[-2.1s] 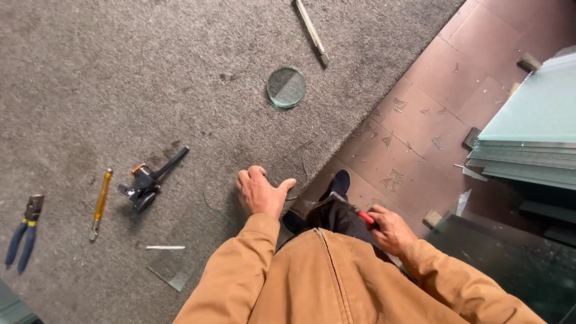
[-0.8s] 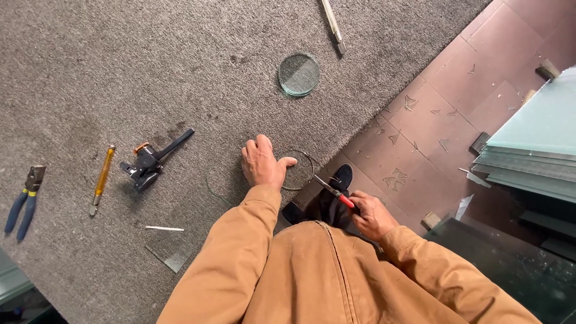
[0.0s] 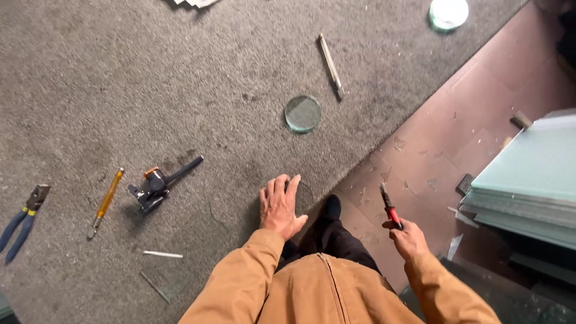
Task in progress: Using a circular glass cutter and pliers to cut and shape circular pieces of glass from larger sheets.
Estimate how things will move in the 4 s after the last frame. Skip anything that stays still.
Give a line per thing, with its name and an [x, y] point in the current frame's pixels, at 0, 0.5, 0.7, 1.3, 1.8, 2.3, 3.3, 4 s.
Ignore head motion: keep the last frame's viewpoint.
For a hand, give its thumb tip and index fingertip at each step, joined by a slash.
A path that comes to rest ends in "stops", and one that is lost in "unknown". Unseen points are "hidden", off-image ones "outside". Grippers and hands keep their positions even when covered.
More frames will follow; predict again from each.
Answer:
red-handled pliers: [391, 209] [406, 117] [391, 87] [380, 95] stops
round clear glass piece: [293, 198] [303, 107] stops
clear glass sheet: [185, 252] [185, 252] [185, 252] [185, 252] [211, 226] [211, 236] stops
black circular glass cutter with orange knob: [155, 188] [155, 188] [155, 188] [155, 188] [159, 178] [225, 208] stops
left hand: [304, 218]/[297, 178] [319, 123]/[296, 91] [319, 121]/[298, 91] [177, 265]/[152, 285] [189, 247]/[173, 260] [225, 225]/[199, 209] [231, 224]/[212, 210] [211, 218]/[210, 211]
right hand: [391, 236]/[384, 226] [407, 132]/[404, 133] [391, 106]/[397, 96] [223, 162]/[221, 161] [186, 172]/[187, 167] [259, 200]/[258, 200] [250, 196]/[249, 193] [259, 187]/[264, 187]

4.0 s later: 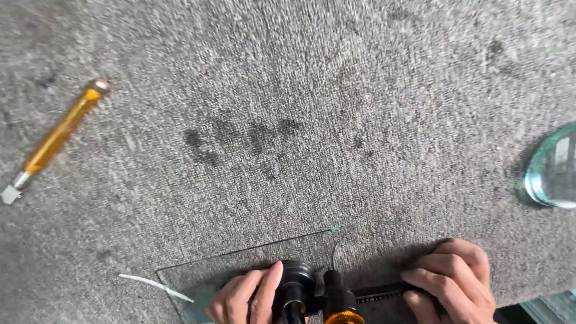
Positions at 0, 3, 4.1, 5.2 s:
black circular glass cutter with orange knob: [322, 297] [364, 266] [304, 313] [330, 312]
left hand: [286, 300]/[278, 264] [320, 248]/[312, 217] [318, 286]/[298, 252] [202, 304]/[66, 283]
right hand: [407, 289]/[404, 273] [466, 249]/[487, 247] [290, 322]/[313, 306] [381, 303]/[399, 300]

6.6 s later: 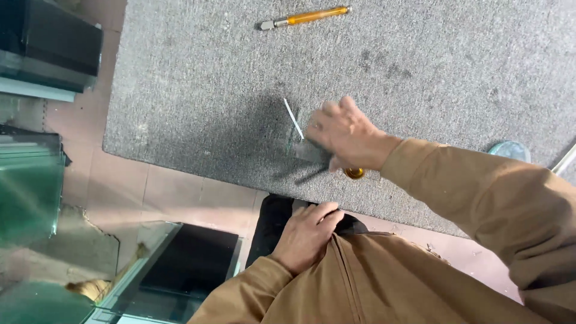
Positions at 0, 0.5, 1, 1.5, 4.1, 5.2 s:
black circular glass cutter with orange knob: [335, 162] [367, 138] [378, 157] [372, 159] [352, 160] [405, 69]
silver pen-style glass cutter: [565, 160] [565, 160] [565, 160] [565, 160] [565, 160] [388, 169]
left hand: [334, 228]/[339, 208] [329, 186]/[323, 160] [336, 175]/[329, 158] [337, 168]/[333, 156] [343, 157]/[342, 142] [314, 100]/[287, 64]
right hand: [331, 168]/[318, 132] [374, 116]/[404, 92] [402, 168]/[432, 159] [387, 174]/[417, 173] outside [399, 192]/[399, 179]

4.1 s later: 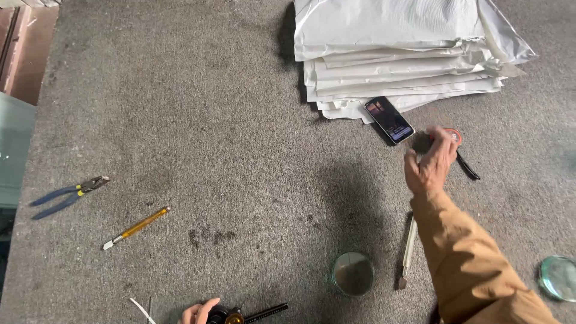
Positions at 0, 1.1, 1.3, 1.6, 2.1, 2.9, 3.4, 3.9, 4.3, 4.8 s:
clear glass sheet: [199, 318] [199, 318] [199, 318] outside [206, 315] outside outside [191, 321] stops
black circular glass cutter with orange knob: [230, 316] [221, 235] stops
silver pen-style glass cutter: [409, 248] outside outside outside outside outside outside outside outside outside
left hand: [223, 315]/[219, 299] [143, 297]/[110, 280] [144, 309]/[111, 287] [139, 315]/[110, 289] outside/[156, 298] [156, 319]/[155, 320] [162, 318]/[152, 320] outside outside outside
right hand: [413, 158]/[427, 134] outside outside outside outside outside outside outside outside outside

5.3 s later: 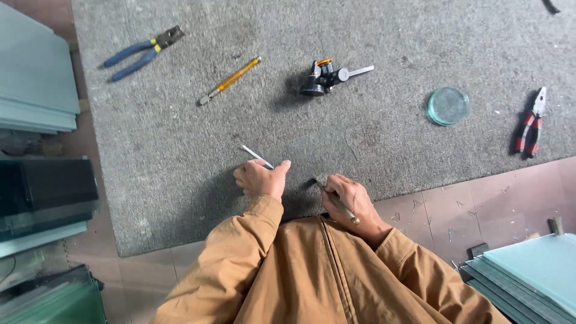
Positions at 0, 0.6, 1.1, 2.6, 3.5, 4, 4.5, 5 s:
red-handled pliers: [532, 122] [532, 122] [532, 122] [532, 122] [434, 237] [400, 233] [402, 232] [414, 231]
clear glass sheet: [308, 171] [333, 163] [335, 163] [276, 176] stops
round clear glass piece: hidden hidden hidden [355, 170] [393, 180] [395, 182] [395, 182] [400, 183]
silver pen-style glass cutter: [337, 202] [357, 200] [365, 206] [490, 89] stops
left hand: [288, 166]/[261, 166] [300, 165]/[298, 167] [297, 167]/[295, 171] [345, 172]/[330, 169] [389, 181]/[372, 171] [391, 181]/[375, 170] [391, 181]/[376, 169] [397, 185]/[389, 165]
right hand: [326, 195]/[331, 196] [362, 198]/[357, 206] [354, 210]/[356, 216] [513, 108]/[524, 93] [436, 253]/[430, 249] [401, 258]/[397, 253] [406, 256]/[401, 252] [420, 257]/[415, 251]

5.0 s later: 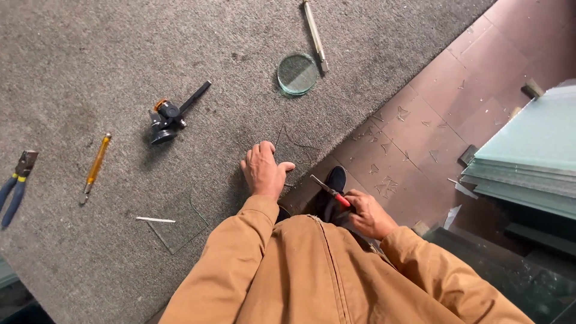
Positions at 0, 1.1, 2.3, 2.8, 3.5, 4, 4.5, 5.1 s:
red-handled pliers: [337, 195] [336, 192] [324, 201] [364, 197] [334, 195] [336, 194] [380, 174] [362, 181]
round clear glass piece: [293, 162] [288, 162] [283, 168] [284, 166] stops
left hand: [293, 166]/[272, 153] [293, 164]/[271, 153] [278, 172]/[256, 166] [288, 173]/[263, 165] [287, 163]/[266, 150] [287, 162]/[266, 151] [276, 163]/[267, 152] [291, 171]/[268, 158]
right hand: [353, 216]/[347, 213] [348, 208]/[348, 210] [338, 220]/[336, 219] [365, 219]/[364, 221] [349, 218]/[341, 211] [352, 211]/[347, 212] [383, 198]/[377, 193] [379, 199]/[366, 195]

